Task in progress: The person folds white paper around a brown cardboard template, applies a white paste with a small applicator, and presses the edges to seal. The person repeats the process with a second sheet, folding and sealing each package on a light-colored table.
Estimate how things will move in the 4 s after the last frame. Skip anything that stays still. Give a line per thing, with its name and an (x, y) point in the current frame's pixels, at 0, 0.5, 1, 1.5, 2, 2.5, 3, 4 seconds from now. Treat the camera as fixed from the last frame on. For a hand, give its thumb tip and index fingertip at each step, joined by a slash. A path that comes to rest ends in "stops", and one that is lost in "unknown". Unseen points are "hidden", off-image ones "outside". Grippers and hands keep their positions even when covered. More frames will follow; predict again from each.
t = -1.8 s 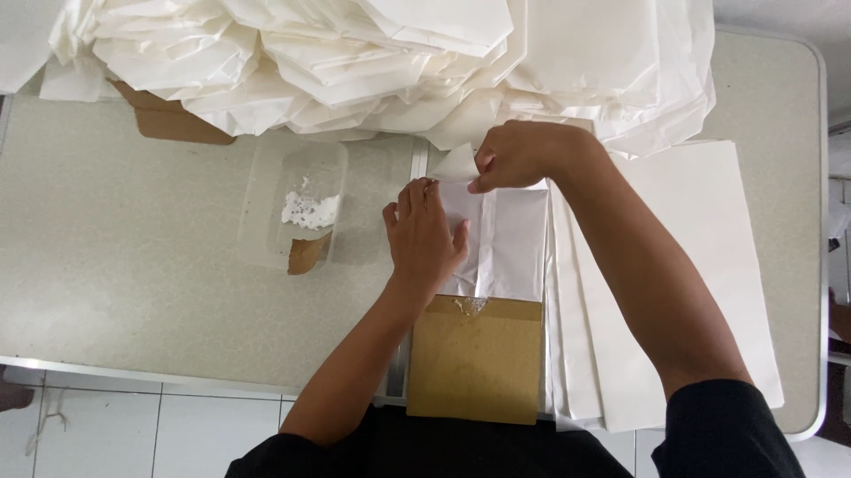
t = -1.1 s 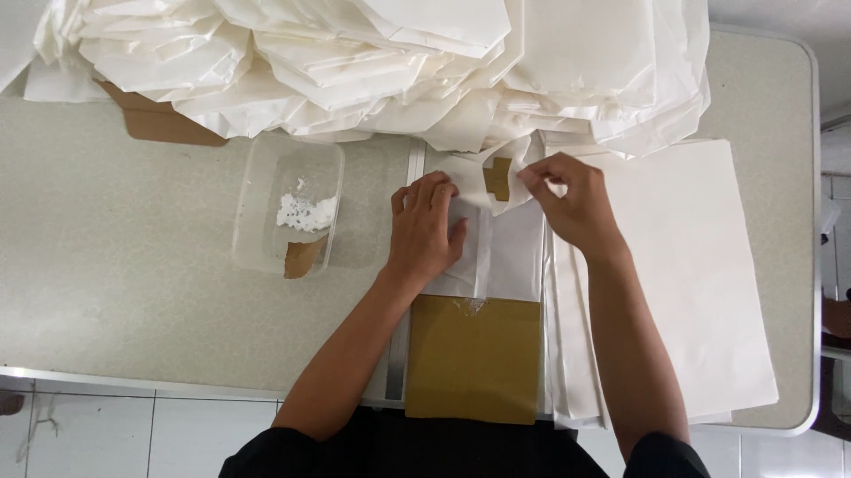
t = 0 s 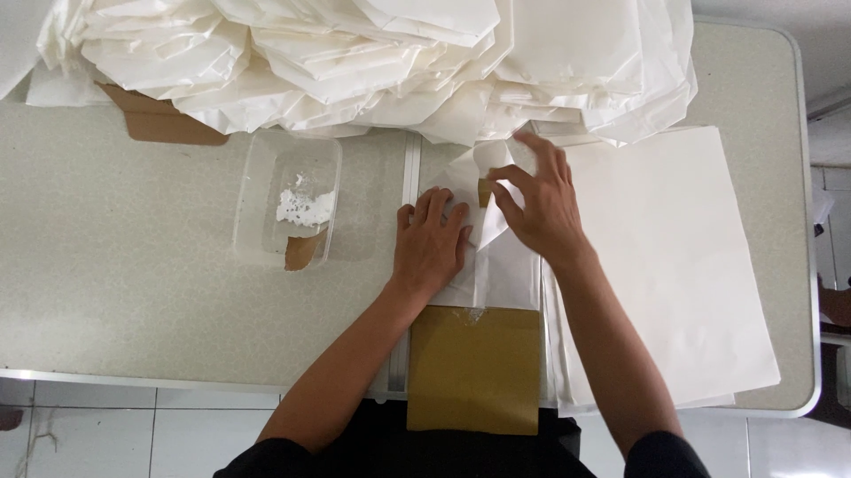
small brown cardboard applicator: (302, 250) (302, 250) (302, 250) (302, 250) (302, 250) (302, 250) (302, 250) (266, 223)
clear plastic tub of white paste: (289, 199) (289, 199) (289, 199) (289, 199) (289, 199) (289, 199) (289, 199) (278, 213)
left hand: (465, 226)/(464, 213) (463, 230)/(467, 204) (463, 242)/(470, 186) (467, 192)/(476, 161) (465, 188)/(477, 153) (480, 248)/(486, 182) (479, 260)/(493, 209) (481, 261)/(497, 210)
right hand: (498, 186)/(496, 176) (498, 153)/(495, 134) (484, 219)/(487, 182) (474, 243)/(480, 185) (477, 244)/(481, 186) (478, 257)/(483, 189) (369, 243)/(360, 218) (300, 210)/(291, 218)

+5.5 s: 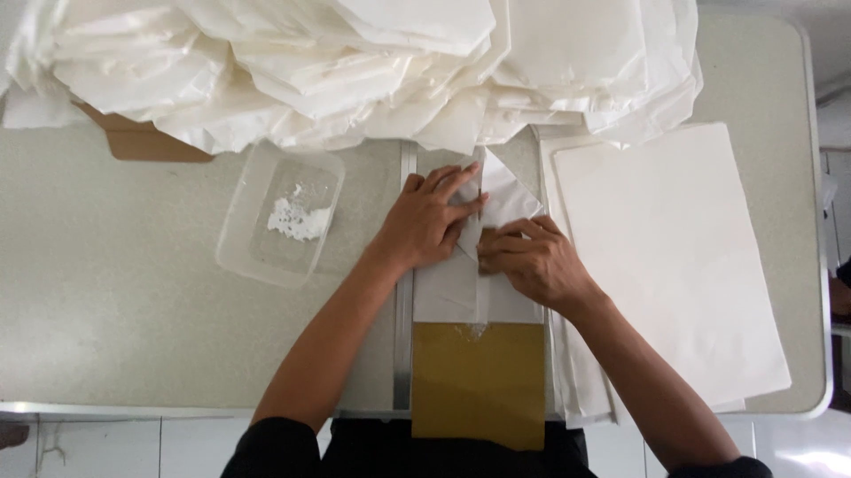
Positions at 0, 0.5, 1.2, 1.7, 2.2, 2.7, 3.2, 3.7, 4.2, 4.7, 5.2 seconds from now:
small brown cardboard applicator: (488, 250) (483, 245) (257, 254) (310, 208) stops
left hand: (461, 217)/(484, 201) (460, 217)/(484, 201) (456, 219)/(460, 199) (446, 186)/(451, 171) (452, 176)/(445, 160) (456, 172)/(462, 159) (448, 165)/(465, 153) (454, 177)/(462, 153) (443, 195)/(465, 192) (452, 235)/(451, 218) (458, 227)/(447, 219)
right hand: (494, 251)/(491, 262) (489, 252)/(479, 266) (284, 257)/(250, 256) (479, 186)/(479, 161) (506, 182)/(518, 162) (507, 180)/(511, 161) (490, 172)/(497, 156) (500, 174)/(497, 156) (506, 189)/(486, 193) (501, 232)/(488, 200) (497, 223)/(491, 200)

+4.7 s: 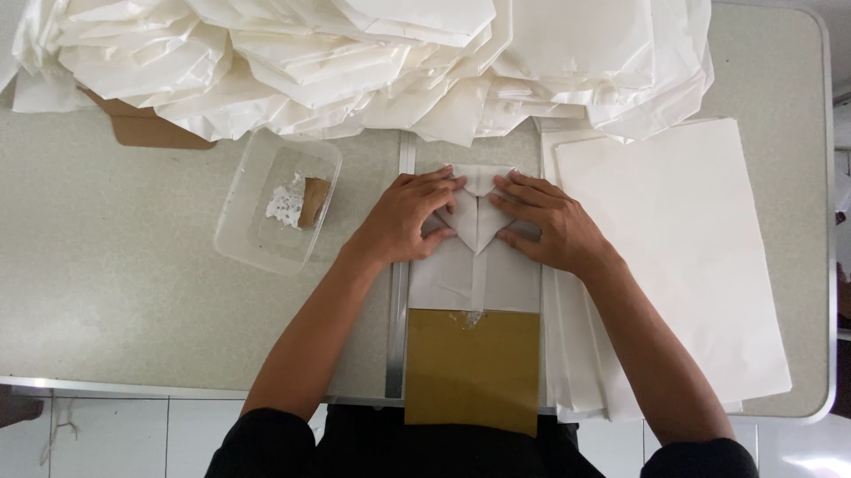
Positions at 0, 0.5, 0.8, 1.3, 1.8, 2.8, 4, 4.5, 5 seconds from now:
left hand: (452, 233)/(451, 217) (459, 226)/(448, 217) (464, 216)/(452, 211) (467, 220)/(467, 219) (469, 205)/(463, 206) (470, 199)/(466, 198) (477, 220)/(476, 196) (474, 204)/(475, 192) (466, 164)/(470, 157)
right hand: (502, 232)/(490, 199) (498, 223)/(492, 200) (503, 215)/(503, 205) (498, 220)/(491, 210) (496, 204)/(496, 201) (492, 201)/(492, 203) (480, 222)/(480, 195) (485, 207)/(480, 195) (480, 163)/(480, 152)

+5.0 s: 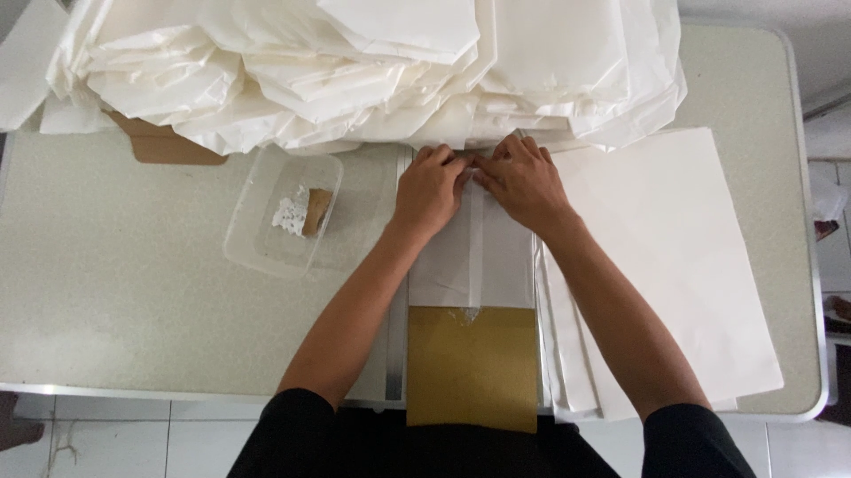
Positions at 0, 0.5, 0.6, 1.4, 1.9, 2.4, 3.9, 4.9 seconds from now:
white paper folded into a bag: (473, 234) (473, 233) (474, 234) (476, 231) (437, 183) (452, 208) (421, 229) (470, 301)
brown cardboard template: (472, 348) (472, 348) (472, 348) (471, 345) (502, 258) (526, 282) (619, 292) (530, 296)
left hand: (464, 175)/(467, 169) (463, 172)/(454, 166) (465, 167)/(456, 171) (473, 164)/(469, 172) (349, 128)/(364, 142) (371, 149)/(380, 165) (336, 214)/(340, 220) (455, 276)/(412, 275)
right hand: (477, 174)/(477, 164) (477, 170)/(486, 171) (476, 159)/(490, 174) (479, 163)/(482, 173) (529, 218)/(548, 190) (557, 228)/(570, 245) (692, 261)/(696, 280) (494, 234)/(480, 210)

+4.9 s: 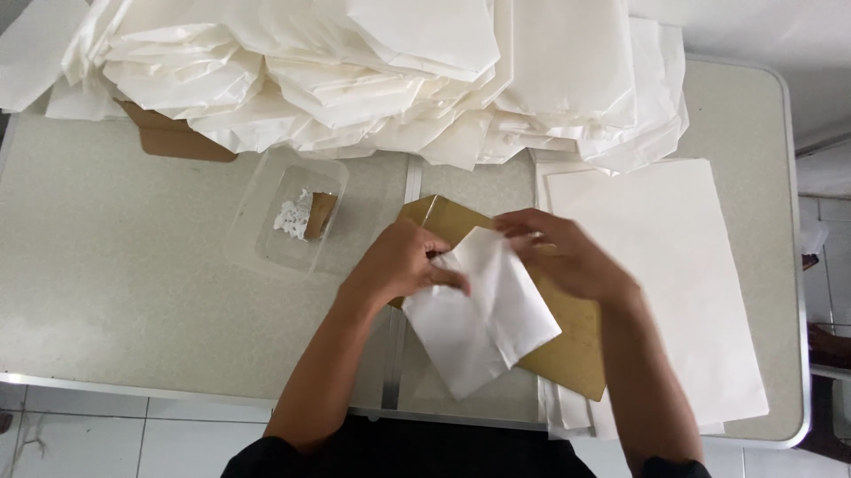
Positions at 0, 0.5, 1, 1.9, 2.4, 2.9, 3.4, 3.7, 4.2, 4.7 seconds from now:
white paper folded into a bag: (479, 311) (480, 320) (471, 328) (536, 251) (605, 47) (417, 19) stops
brown cardboard template: (556, 308) (556, 308) (556, 308) (556, 308) (556, 308) (556, 308) (508, 301) (486, 316) (477, 307) (477, 307)
flat white paper sheet: (661, 295) (661, 295) (661, 295) (661, 295) (661, 295) (661, 295) (661, 295) (661, 295) (679, 275) (685, 265)
left hand: (470, 284)/(427, 281) (471, 270)/(428, 266) (476, 255)/(457, 270) (490, 212)/(475, 187) (528, 146)/(517, 95) (421, 115)/(363, 52) (458, 259)/(453, 261) (486, 234)/(479, 243) (577, 229)/(577, 187) (587, 231)/(599, 207)
right hand: (511, 246)/(496, 221) (482, 239)/(485, 256) (477, 243)/(478, 260) (626, 213)/(619, 200) (567, 165)/(562, 164) (482, 129)/(494, 107) (503, 280)/(515, 234) (486, 289)/(493, 245) (598, 249)/(634, 224) (594, 248)/(640, 217)

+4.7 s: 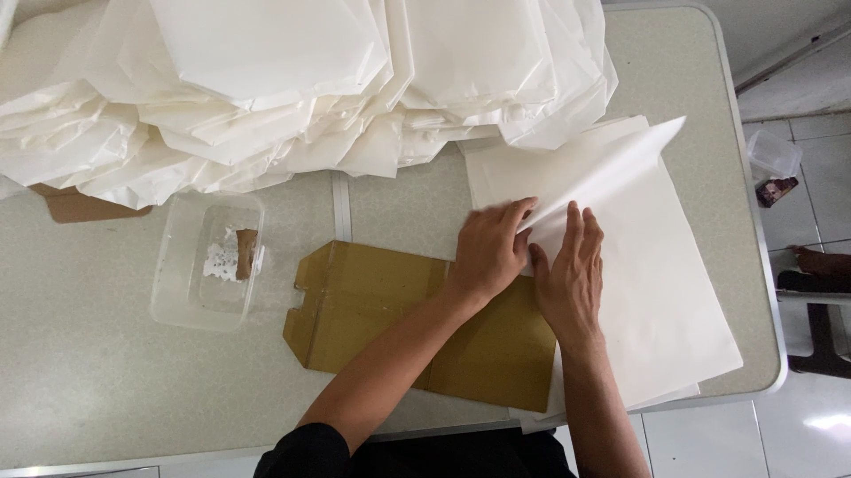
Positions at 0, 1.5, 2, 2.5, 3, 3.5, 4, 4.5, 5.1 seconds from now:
brown cardboard template: (428, 325) (429, 364) (489, 268) (501, 267) (517, 269) (478, 180) (422, 203) (454, 192) (477, 185)
flat white paper sheet: (614, 259) (445, 195) (415, 312) (418, 308) (396, 292) (403, 304) (387, 313) (392, 330) (394, 333)
left hand: (524, 229)/(531, 202) (353, 203)/(317, 162) (335, 233)/(325, 178) (336, 237)/(327, 190) (318, 275)/(287, 249) (321, 283)/(281, 257) (369, 270)/(338, 234) (378, 237)/(348, 195) (348, 192)/(339, 196)
right hand: (535, 245)/(574, 206) (474, 329)/(467, 324) (559, 237)/(544, 242) (552, 213)/(549, 234) (505, 197)/(529, 201) (413, 133)/(445, 118) (369, 158)/(379, 136) (508, 176)/(588, 161) (562, 158)/(574, 149)

